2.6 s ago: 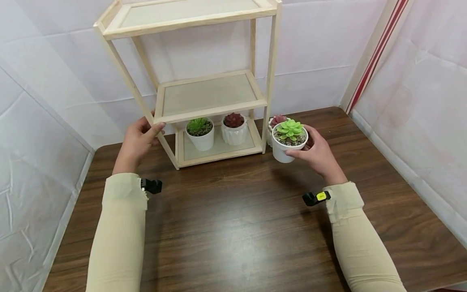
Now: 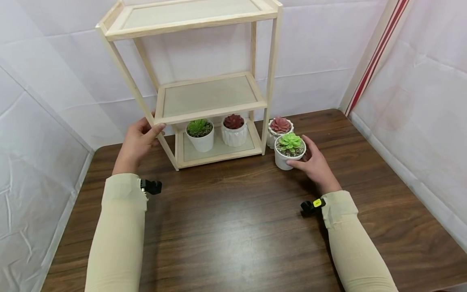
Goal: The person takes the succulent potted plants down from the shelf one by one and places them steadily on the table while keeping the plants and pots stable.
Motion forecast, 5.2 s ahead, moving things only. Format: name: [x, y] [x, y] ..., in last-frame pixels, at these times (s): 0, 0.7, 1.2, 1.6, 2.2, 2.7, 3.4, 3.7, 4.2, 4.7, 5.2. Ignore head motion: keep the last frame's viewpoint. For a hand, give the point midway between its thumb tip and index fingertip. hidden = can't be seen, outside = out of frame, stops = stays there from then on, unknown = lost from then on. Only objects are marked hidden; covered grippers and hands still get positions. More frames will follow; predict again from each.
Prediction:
right hand: [295, 148] [301, 139] [299, 131] [295, 126] [289, 119] [283, 114] [275, 107] [270, 105] [263, 103] stops

